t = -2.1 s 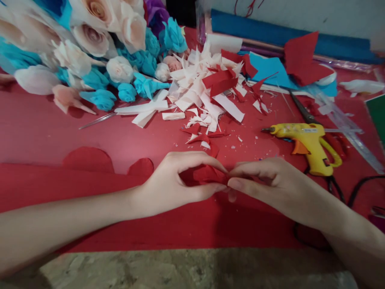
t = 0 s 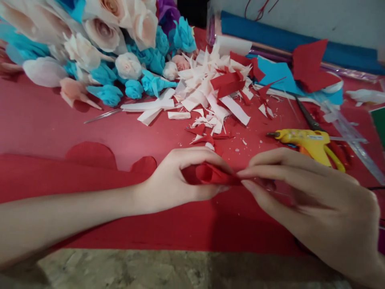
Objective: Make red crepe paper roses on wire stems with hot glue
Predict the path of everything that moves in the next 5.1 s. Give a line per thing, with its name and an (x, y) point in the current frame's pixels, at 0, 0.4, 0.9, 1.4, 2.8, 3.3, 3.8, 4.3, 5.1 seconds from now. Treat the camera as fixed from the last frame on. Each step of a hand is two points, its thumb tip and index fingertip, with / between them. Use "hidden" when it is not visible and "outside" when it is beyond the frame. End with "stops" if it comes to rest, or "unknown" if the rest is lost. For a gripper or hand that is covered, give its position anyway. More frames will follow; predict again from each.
red crepe paper rose on wire stem: (212, 174) (210, 151) (220, 149) (230, 151) (232, 165) (234, 169) stops
left hand: (223, 188)/(231, 176) (226, 170)/(227, 160) (240, 175)/(240, 170) (241, 180)/(242, 180) (239, 190)/(251, 180) (239, 194)/(249, 181) (240, 196)/(244, 184) (237, 191)/(247, 180) (239, 198)/(246, 187)
right hand: (249, 181)/(243, 179) (258, 163)/(250, 158) (279, 162)/(279, 161) (297, 159)/(303, 177) (246, 182)/(238, 155) (246, 189)/(239, 160) (246, 192)/(240, 161) (265, 188)/(268, 176) (248, 187)/(253, 191)

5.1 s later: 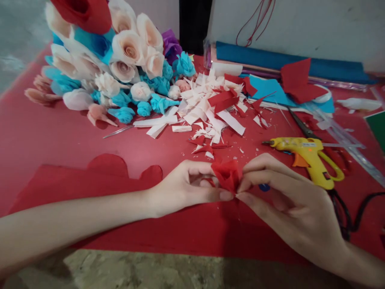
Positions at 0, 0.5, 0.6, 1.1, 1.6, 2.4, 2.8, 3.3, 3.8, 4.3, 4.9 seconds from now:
red crepe paper rose on wire stem: (227, 174) (224, 169) (222, 168) stops
left hand: (232, 199)/(237, 189) (229, 192)/(233, 182) (228, 188)/(231, 180) (229, 190)/(234, 179) (227, 191)/(231, 182) stops
right hand: (239, 190)/(242, 193) (269, 160)/(265, 166) (265, 157)/(261, 164) (263, 159)/(253, 169) (260, 169)/(258, 176) (260, 177)/(263, 179) (249, 176)/(262, 173) (255, 172)/(264, 176) (266, 158)/(253, 168) (257, 166)/(250, 165) (254, 158)/(249, 163)

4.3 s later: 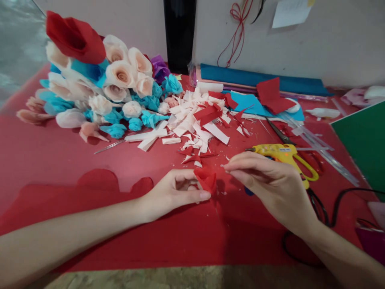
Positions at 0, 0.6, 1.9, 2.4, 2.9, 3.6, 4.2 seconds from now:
right hand: (234, 172)/(228, 172) (232, 165)/(229, 170) (237, 173)/(234, 173) (250, 170)/(254, 179) (253, 160)/(260, 173) (237, 162)/(244, 131) (216, 197)/(212, 201)

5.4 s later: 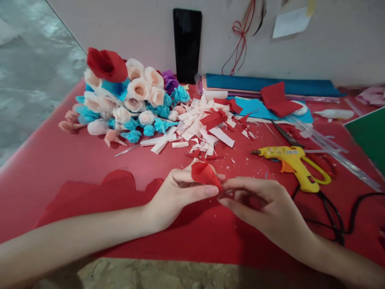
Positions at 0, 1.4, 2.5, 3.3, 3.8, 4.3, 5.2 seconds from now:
red crepe paper rose on wire stem: (206, 175) (230, 224) (226, 182) (209, 205) (224, 156) (211, 185) (196, 236)
left hand: (216, 190)/(218, 191) (219, 215)/(243, 203) (152, 183)/(156, 189) (152, 187)/(162, 186) (153, 186)/(164, 186) (152, 185)/(157, 192) (147, 184)/(153, 186)
right hand: (222, 200)/(217, 193) (227, 204)/(219, 202) (233, 191)/(236, 187) (218, 206)/(224, 223) (227, 173)/(217, 172) (217, 198)/(221, 211) (212, 245)/(190, 227)

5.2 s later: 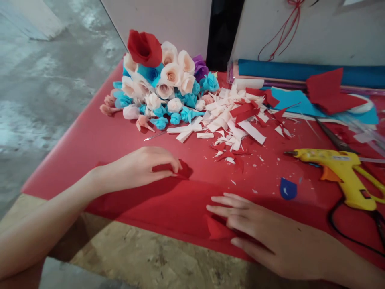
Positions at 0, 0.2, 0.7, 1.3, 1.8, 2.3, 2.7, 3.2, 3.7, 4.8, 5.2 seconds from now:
red crepe paper rose on wire stem: (220, 229) (220, 228) (219, 229) (268, 186) (335, 195) (299, 186) (296, 181) (292, 184) (288, 166) (295, 175) (267, 200)
small red crepe paper petal: (182, 169) (180, 169) (180, 165) (253, 180) (304, 180) (283, 172) (279, 169) (277, 179) (279, 167) (294, 183) (271, 204)
left hand: (174, 170)/(178, 173) (175, 163)/(173, 164) (173, 157)/(171, 159) (261, 167)/(260, 165) (290, 179)/(337, 174) (292, 174)/(343, 180) (287, 173)/(316, 181) (297, 198)/(325, 188) (303, 182)/(304, 175) (304, 208)/(300, 179) (277, 213)/(313, 181)
right hand: (238, 241)/(213, 219) (236, 242)/(213, 216) (235, 241)/(212, 218) (262, 207)/(264, 202) (294, 203)/(304, 202) (292, 187)/(296, 192) (293, 188)/(296, 190) (286, 189)/(288, 189) (291, 193)/(291, 180) (296, 201)/(294, 203) (282, 214)/(278, 208)

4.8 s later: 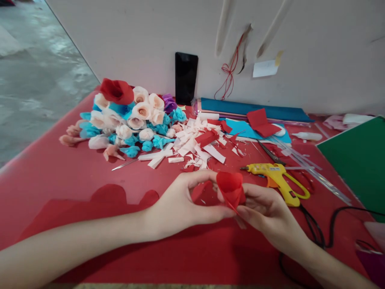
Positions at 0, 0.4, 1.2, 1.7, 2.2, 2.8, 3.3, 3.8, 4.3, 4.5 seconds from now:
red crepe paper rose on wire stem: (230, 189) (219, 212) (215, 212) (219, 216) (216, 215) (207, 217) (200, 209) (202, 205) (204, 214) (201, 214)
small red crepe paper petal: (230, 195) (221, 215) hidden hidden hidden hidden hidden hidden hidden hidden
left hand: (235, 213)/(234, 191) (223, 222)/(240, 192) (218, 215)/(220, 223) (224, 215)/(226, 225) (219, 221)/(222, 225) (203, 218)/(206, 219) (202, 210)/(206, 208) (203, 206)/(205, 205) (201, 214)/(204, 214) (200, 214)/(203, 213)
right hand: (233, 209)/(232, 211) (232, 222)/(228, 218) (232, 229)/(228, 226) (235, 234)/(235, 234) (236, 235)/(233, 231) (216, 223)/(217, 224) (280, 177)/(280, 171) (265, 188)/(261, 188) (222, 220)/(221, 222) (238, 221)/(238, 225)

